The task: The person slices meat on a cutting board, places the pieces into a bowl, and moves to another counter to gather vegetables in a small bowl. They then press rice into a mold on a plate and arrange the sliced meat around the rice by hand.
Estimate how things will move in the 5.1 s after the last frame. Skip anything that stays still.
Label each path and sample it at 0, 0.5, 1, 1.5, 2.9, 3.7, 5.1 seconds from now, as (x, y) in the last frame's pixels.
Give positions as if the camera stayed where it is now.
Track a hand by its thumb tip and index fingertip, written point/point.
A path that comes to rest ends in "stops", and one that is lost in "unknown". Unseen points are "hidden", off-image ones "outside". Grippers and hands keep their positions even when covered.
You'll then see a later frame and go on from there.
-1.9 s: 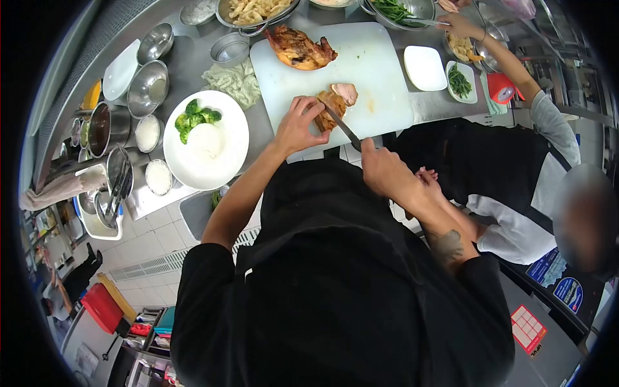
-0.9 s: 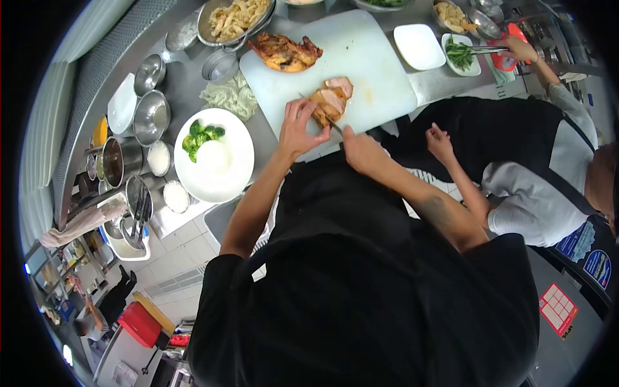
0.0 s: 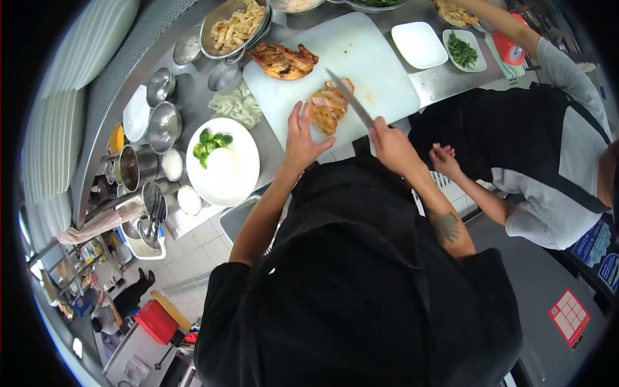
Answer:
kitchen knife: (356, 105) (340, 115) (332, 110) (333, 138) (308, 128) (336, 132) (369, 126)
roast meat end slice: (324, 122) (301, 128) (312, 123) (307, 128) (309, 125) (308, 123) (316, 116)
left hand: (333, 136)/(309, 98) (314, 140)/(295, 113) (318, 130)/(298, 105) (316, 139)/(310, 128) (312, 140)/(307, 128) (312, 143)/(311, 133) (326, 118)/(319, 108)
right hand: (372, 128)/(379, 126) (361, 136)/(369, 134) (352, 126)/(358, 122) (355, 156)/(362, 152) (336, 152)/(336, 147) (358, 154)/(367, 152) (390, 157)/(398, 156)

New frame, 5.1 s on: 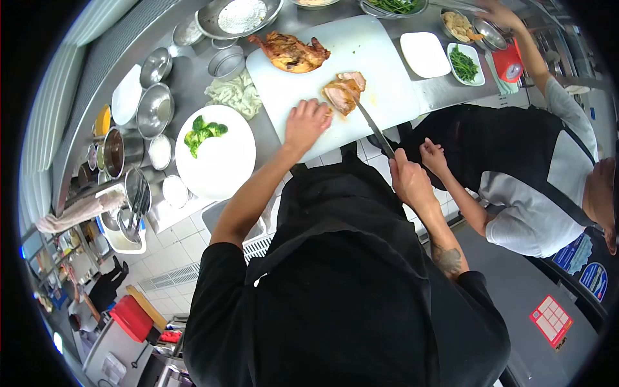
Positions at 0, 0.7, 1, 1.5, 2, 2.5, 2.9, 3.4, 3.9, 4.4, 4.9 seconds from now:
kitchen knife: (374, 128) (393, 121) (384, 114) (363, 111) (360, 105) (358, 112) (354, 100) (359, 111) (346, 110) (360, 105) (350, 108)
roast meat end slice: (324, 111) (292, 110) stops
left hand: (329, 116)/(323, 104) (359, 103)/(338, 76) (346, 109)/(331, 86) (344, 111)/(327, 89) (339, 116)/(329, 92) (342, 113)/(328, 92) (340, 115)/(325, 93) (339, 116)/(323, 94) (340, 117)/(324, 96) (336, 116)/(320, 97) (335, 116)/(318, 95)
right hand: (393, 160)/(400, 159) (408, 148)/(415, 150) (406, 142)/(413, 143) (386, 131)/(391, 130) (383, 134)/(388, 133) (386, 136)/(389, 131) (383, 131)/(385, 127) (380, 132)/(385, 128) (374, 133)/(373, 127) (379, 132)/(386, 129) (367, 128)/(371, 127)

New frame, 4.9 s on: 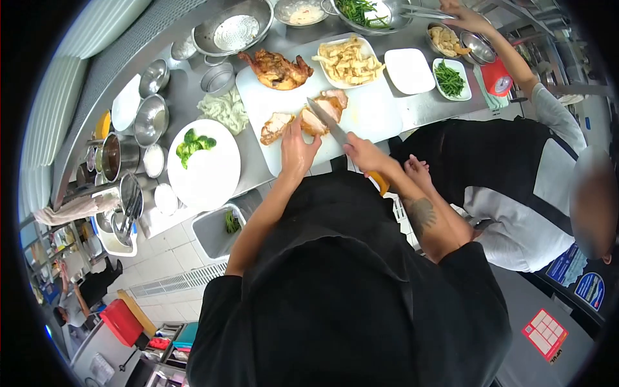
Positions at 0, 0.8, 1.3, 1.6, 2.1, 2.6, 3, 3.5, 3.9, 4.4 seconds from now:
kitchen knife: (331, 125) (354, 117) (341, 120) (341, 128) (333, 144) (313, 126) (347, 129) (350, 133) (350, 130) (346, 137)
roast meat slice: (312, 122) (304, 117) (318, 128) (323, 132) (322, 131) (319, 124) (318, 126) (321, 132) stops
left hand: (316, 133)/(300, 113) (320, 123)/(299, 116) (321, 136)/(305, 118) (323, 145)/(318, 128) (318, 143)/(317, 132) (320, 142)/(319, 131) (325, 139)/(314, 117) (323, 145)/(313, 122) (322, 141)/(314, 117) (328, 151)/(322, 125)
right hand: (347, 145)/(351, 144) (366, 141)/(370, 138) (360, 141)/(364, 138) (362, 150)/(368, 147) (359, 165)/(362, 161) (337, 149)/(340, 145) (366, 153)/(373, 152) (371, 151)/(376, 149) (377, 147)/(380, 145) (376, 155)/(379, 154)

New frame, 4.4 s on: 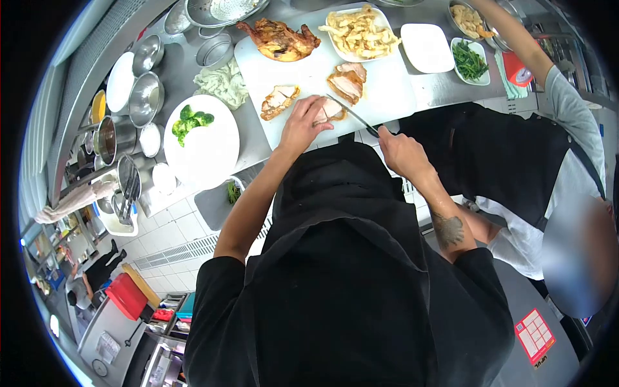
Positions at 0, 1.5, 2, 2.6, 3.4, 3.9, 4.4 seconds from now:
kitchen knife: (355, 115) (357, 117) (343, 113) (340, 111) (331, 128) (322, 117) (321, 114)
left hand: (334, 129)/(328, 101) (336, 118)/(338, 108) (336, 117)/(340, 108) (334, 118)/(340, 108) (320, 125)/(323, 116) stops
right hand: (387, 138)/(389, 136) (378, 144)/(383, 141) (368, 146)/(369, 139) (361, 144)/(363, 139) (354, 164)/(355, 157) (345, 152)/(346, 147) (341, 151)/(343, 145)

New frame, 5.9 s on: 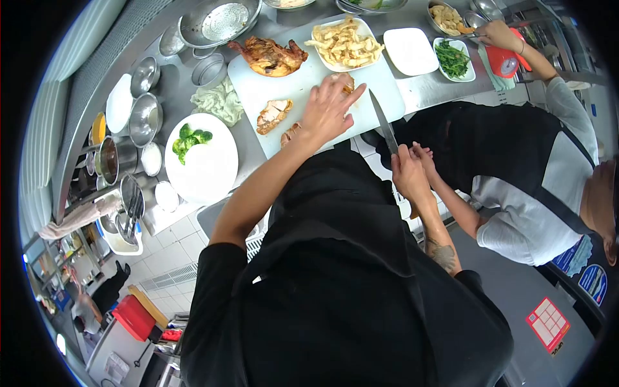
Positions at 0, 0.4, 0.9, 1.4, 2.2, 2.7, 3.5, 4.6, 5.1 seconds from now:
kitchen knife: (384, 124) (380, 120) (353, 101) (367, 108) (351, 125) (340, 114) (346, 107) (350, 108) (345, 105)
roast meat slice: (340, 86) (329, 110) (334, 112) (340, 103) (342, 113) (342, 111) stops
left hand: (350, 109)/(360, 87) (316, 128)/(323, 107) (326, 122)/(334, 99) (340, 119)/(328, 91) (335, 123)/(335, 107) (335, 123)/(335, 105) (336, 123)/(334, 105) (345, 117)/(345, 102) (343, 117)/(345, 103)
right hand: (394, 154)/(400, 155) (394, 149)/(399, 149) (375, 121)/(380, 119) (389, 135)/(394, 134) (375, 159)/(377, 153) (359, 145)/(361, 140) (365, 144)/(367, 135) (367, 141)/(369, 135) (361, 141)/(362, 134)

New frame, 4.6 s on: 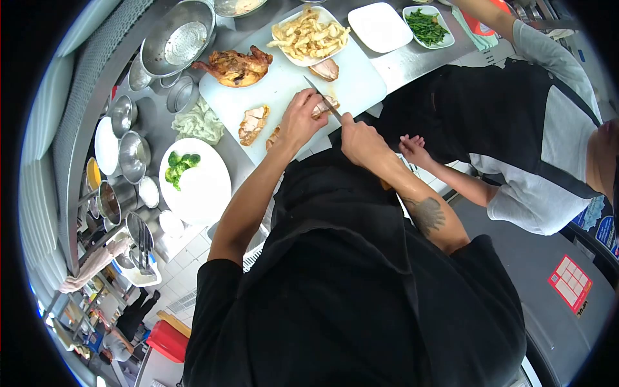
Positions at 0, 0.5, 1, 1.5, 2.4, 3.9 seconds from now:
kitchen knife: (326, 101) (321, 99) (317, 113) (320, 117) (360, 114) (380, 108)
roast meat slice: (324, 105) (324, 104) (317, 107) (320, 107) (329, 104) (299, 106)
left hand: (324, 111)/(321, 95) (322, 111)/(320, 96) (308, 123)/(303, 103) (309, 118)/(308, 103) (318, 120)/(338, 88) (328, 74)/(335, 68)
right hand: (351, 131)/(352, 125) (345, 132)/(345, 124) (344, 146)/(346, 137) (343, 148)/(345, 140) (373, 146)/(380, 144) (390, 139)/(397, 139)

